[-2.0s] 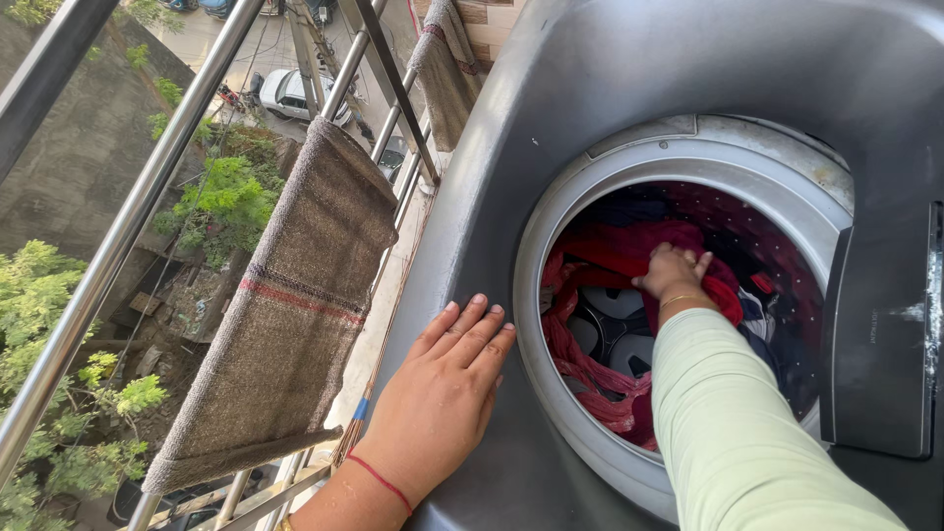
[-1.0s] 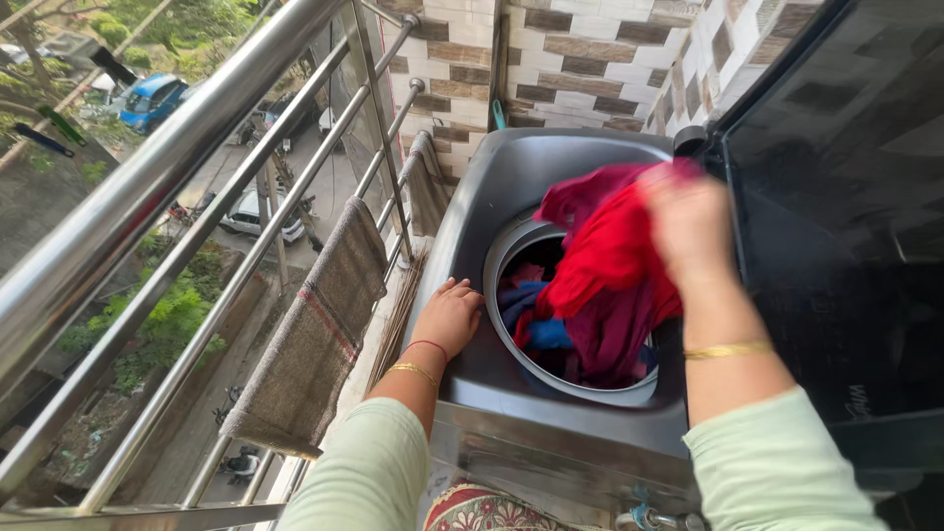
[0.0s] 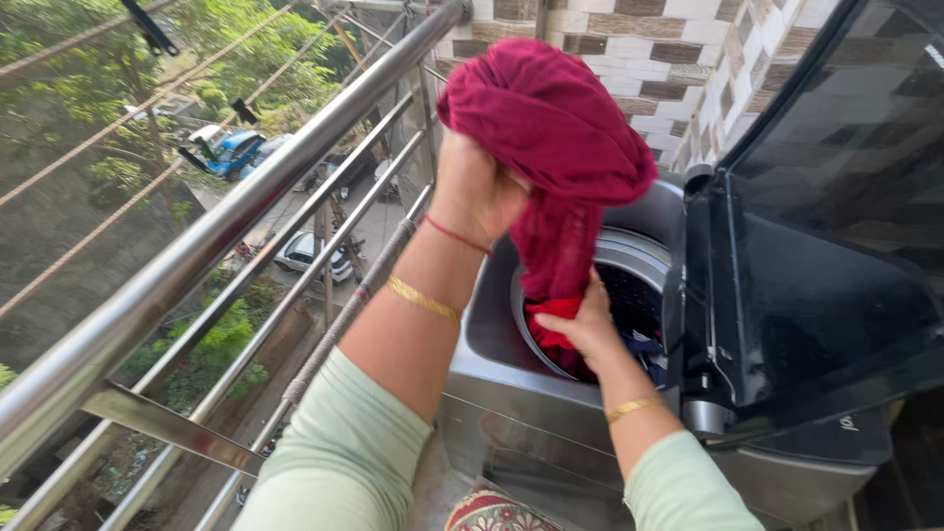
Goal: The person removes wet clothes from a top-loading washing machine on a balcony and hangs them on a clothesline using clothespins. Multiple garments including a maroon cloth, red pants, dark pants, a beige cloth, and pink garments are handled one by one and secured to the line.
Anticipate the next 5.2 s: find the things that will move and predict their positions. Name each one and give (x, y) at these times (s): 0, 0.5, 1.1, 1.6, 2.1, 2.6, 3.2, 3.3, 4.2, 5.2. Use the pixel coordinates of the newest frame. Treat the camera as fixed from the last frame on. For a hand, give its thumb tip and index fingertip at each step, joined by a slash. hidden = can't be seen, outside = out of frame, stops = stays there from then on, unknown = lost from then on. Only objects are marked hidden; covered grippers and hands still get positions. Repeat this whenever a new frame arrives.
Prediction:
maroon leaf-print top: (549, 155) (446, 216) (479, 278) (301, 462) outside outside outside outside hidden hidden
red pants: (555, 322) (582, 374) hidden hidden hidden hidden hidden hidden hidden hidden
left hand: (490, 99)/(522, 86) (358, 173)/(386, 151) (412, 344)/(420, 346) (265, 422)/(266, 395) outside outside unknown
right hand: (545, 317)/(586, 270) (529, 341)/(529, 288) (526, 148)/(503, 146) (290, 439)/(267, 353) (259, 458)/(241, 439) (11, 464)/outside unknown

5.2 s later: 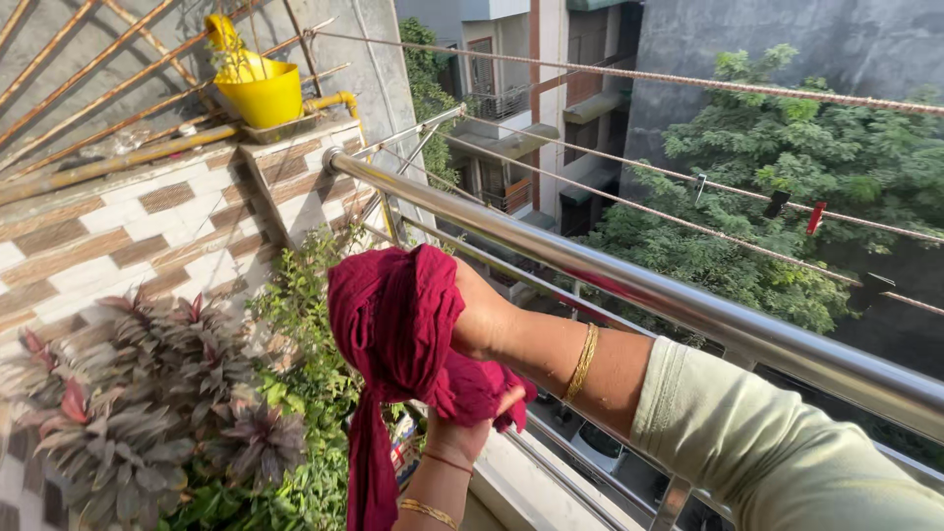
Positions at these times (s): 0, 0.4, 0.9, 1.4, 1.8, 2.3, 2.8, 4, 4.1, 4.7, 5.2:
maroon leaf-print top: (406, 339) (532, 158) (890, 190) (813, 283) (687, 249) (735, 183) (682, 307) (648, 291) (652, 302) (640, 318) (635, 299)
grey-green clothespin: (701, 187) (701, 187) (701, 187) (701, 187) (701, 187) (701, 187) (701, 187) (831, 253) (843, 259) (868, 276) (904, 199)
left hand: (507, 394)/(475, 344) (459, 155)/(480, 133) (778, 146)/(798, 170) (624, 143)/(624, 143) (573, 150)/(581, 129) (643, 92)/(627, 78) (619, 171)/(618, 155) (570, 178)/(561, 177) (567, 188)/(560, 187) (567, 184)/(560, 189) (542, 170)/(538, 173)
right hand: (397, 277)/(385, 272) (700, 126)/(688, 118) outside outside (940, 190)/(935, 189) outside (829, 307)/(832, 322) (848, 292)/(836, 308) (839, 298)/(842, 315) (868, 319)/(872, 323) (941, 244)/outside

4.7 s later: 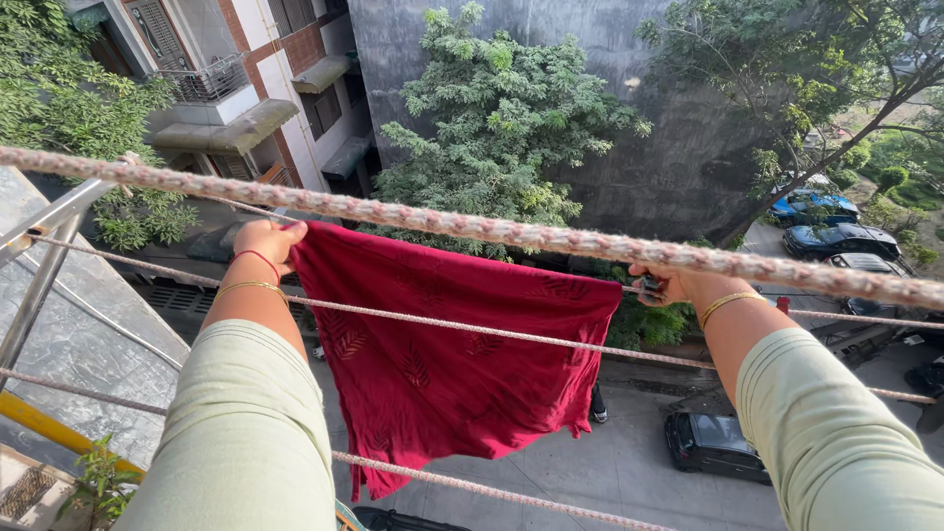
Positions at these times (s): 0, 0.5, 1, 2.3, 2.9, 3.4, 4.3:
maroon leaf-print top: (450, 347) (437, 319) (404, 326) (407, 322) (421, 336) (326, 359) hidden
grey-green clothespin: (649, 286) (680, 229) (692, 207) (436, 212) (416, 231) (337, 266) hidden
left hand: (306, 219)/(300, 225) (266, 205)/(262, 208) (223, 175)/(220, 179) (316, 232)/(312, 227) (310, 207)/(315, 212) (584, 341)/(583, 313) outside
right hand: (630, 272)/(633, 275) (670, 205)/(678, 191) (666, 204)/(673, 193) (436, 208)/(447, 207) (421, 238)/(436, 187) (671, 425)/(668, 347) unknown

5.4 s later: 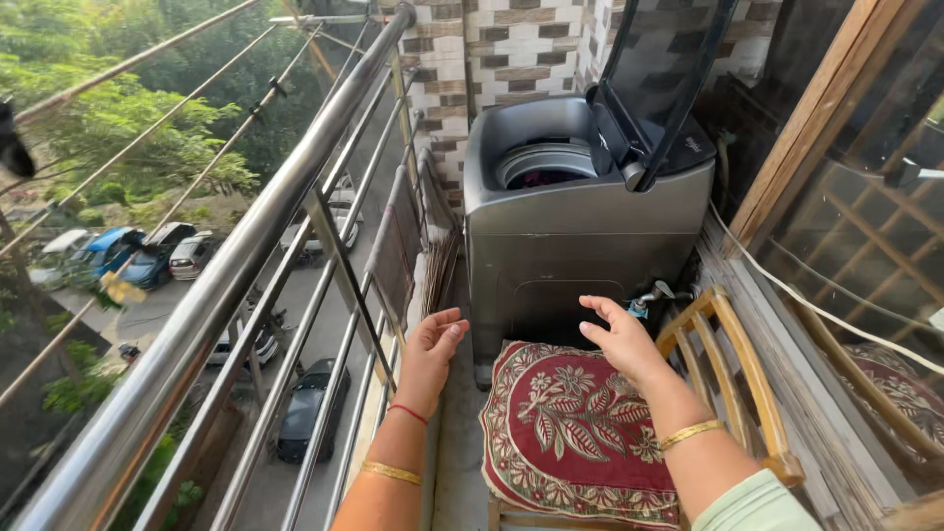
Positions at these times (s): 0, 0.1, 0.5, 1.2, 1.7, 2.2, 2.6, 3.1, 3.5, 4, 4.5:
red pants: hidden hidden hidden (553, 198) (543, 225) (561, 191) (569, 185) (546, 109) outside outside (493, 9)
pink patterned garment: hidden hidden hidden (573, 233) (573, 233) (585, 189) (574, 215) stops
left hand: (455, 325)/(457, 312) (459, 290)/(461, 278) (487, 215)/(487, 211) (513, 190)/(501, 185) (511, 181)/(505, 176) (504, 182)/(499, 178) (506, 179)/(500, 176) (508, 183)/(504, 181) (547, 146)/(526, 123) (501, 115)/(492, 106) (475, 101)/(470, 92)
right hand: (579, 322)/(576, 296) (581, 297)/(580, 275) (587, 218)/(584, 203) (565, 212)/(563, 210) (551, 267)/(543, 266) (593, 242)/(604, 231) (570, 257)/(566, 243) (553, 154)/(556, 157) (511, 65)/(508, 71) (570, 172)/(568, 151) (580, 143)/(575, 142)

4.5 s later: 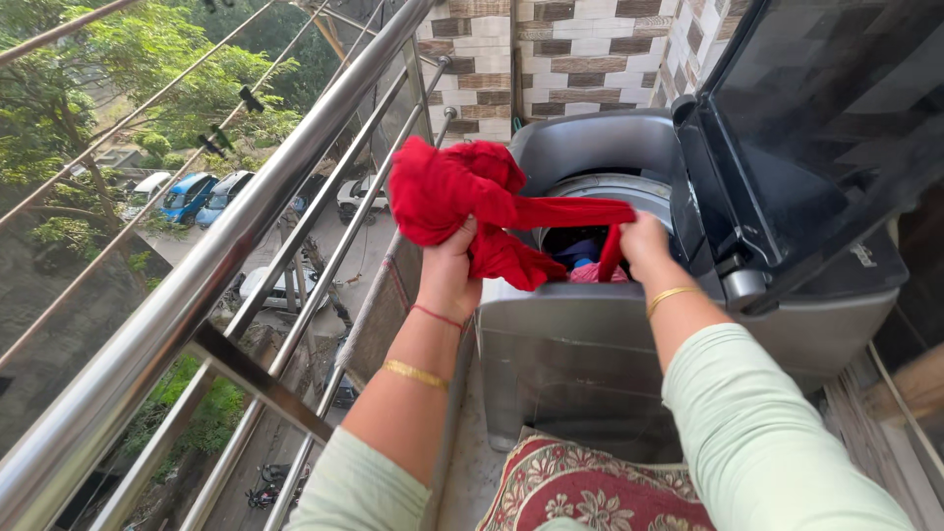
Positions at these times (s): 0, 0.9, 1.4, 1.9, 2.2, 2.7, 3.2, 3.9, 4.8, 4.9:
red pants: (465, 204) (546, 134) (590, 51) (527, 132) (507, 137) (530, 128) (490, 137) (350, 312) hidden hidden
pink patterned garment: (593, 273) (593, 273) (593, 273) (569, 315) (617, 250) (622, 313) (622, 313) hidden hidden hidden
left hand: (474, 216)/(472, 195) (495, 210)/(495, 206) (549, 93)/(580, 91) (523, 167)/(534, 166) (495, 179)/(511, 174) (488, 173)/(512, 165) (460, 136)/(496, 117) (337, 268)/(371, 243) unknown
right hand: (624, 220)/(618, 216) (629, 111)/(626, 107) (632, 112)/(615, 107) (550, 295)/(545, 286) (626, 182)/(626, 185) (628, 146)/(630, 117) (625, 137)/(621, 131) (487, 198)/(487, 174) outside outside

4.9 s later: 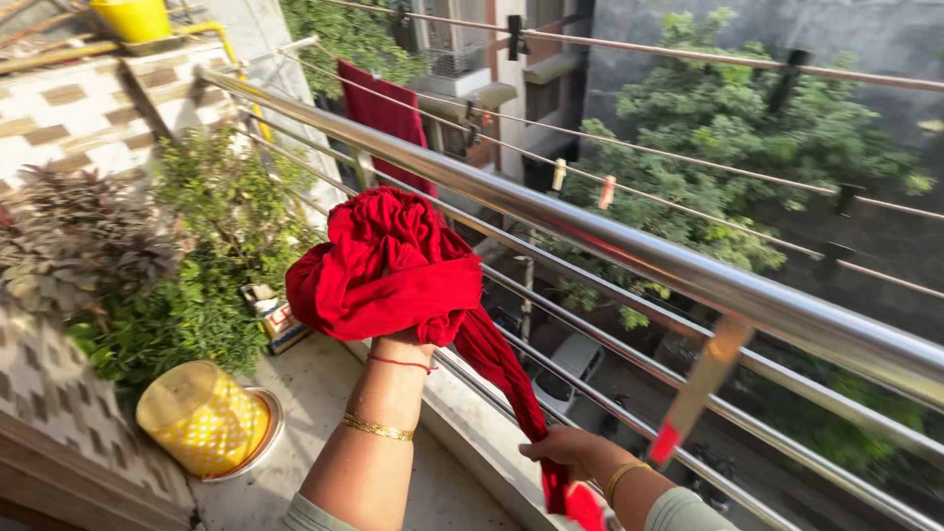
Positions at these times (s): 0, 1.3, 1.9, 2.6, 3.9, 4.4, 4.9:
red pants: (391, 273) (419, 59) (473, 51) (508, 92) (522, 101) (571, 90) (619, 118)
black clothespin: (470, 112) (470, 112) (470, 112) (470, 112) (522, 35) outside outside
red clothespin: (487, 118) (487, 118) (487, 118) (556, 91) hidden hidden hidden
left hand: (381, 243)/(408, 224) (425, 55)/(443, 44) (480, 40)/(492, 40) (513, 84)/(526, 88) (522, 95)/(540, 95) (572, 96)/(588, 97) (603, 112)/(611, 131)
right hand: (515, 445)/(524, 445) outside (618, 161)/(623, 182) (642, 169)/(637, 174) (610, 128)/(615, 125) (619, 45)/(628, 57) outside/(757, 2)

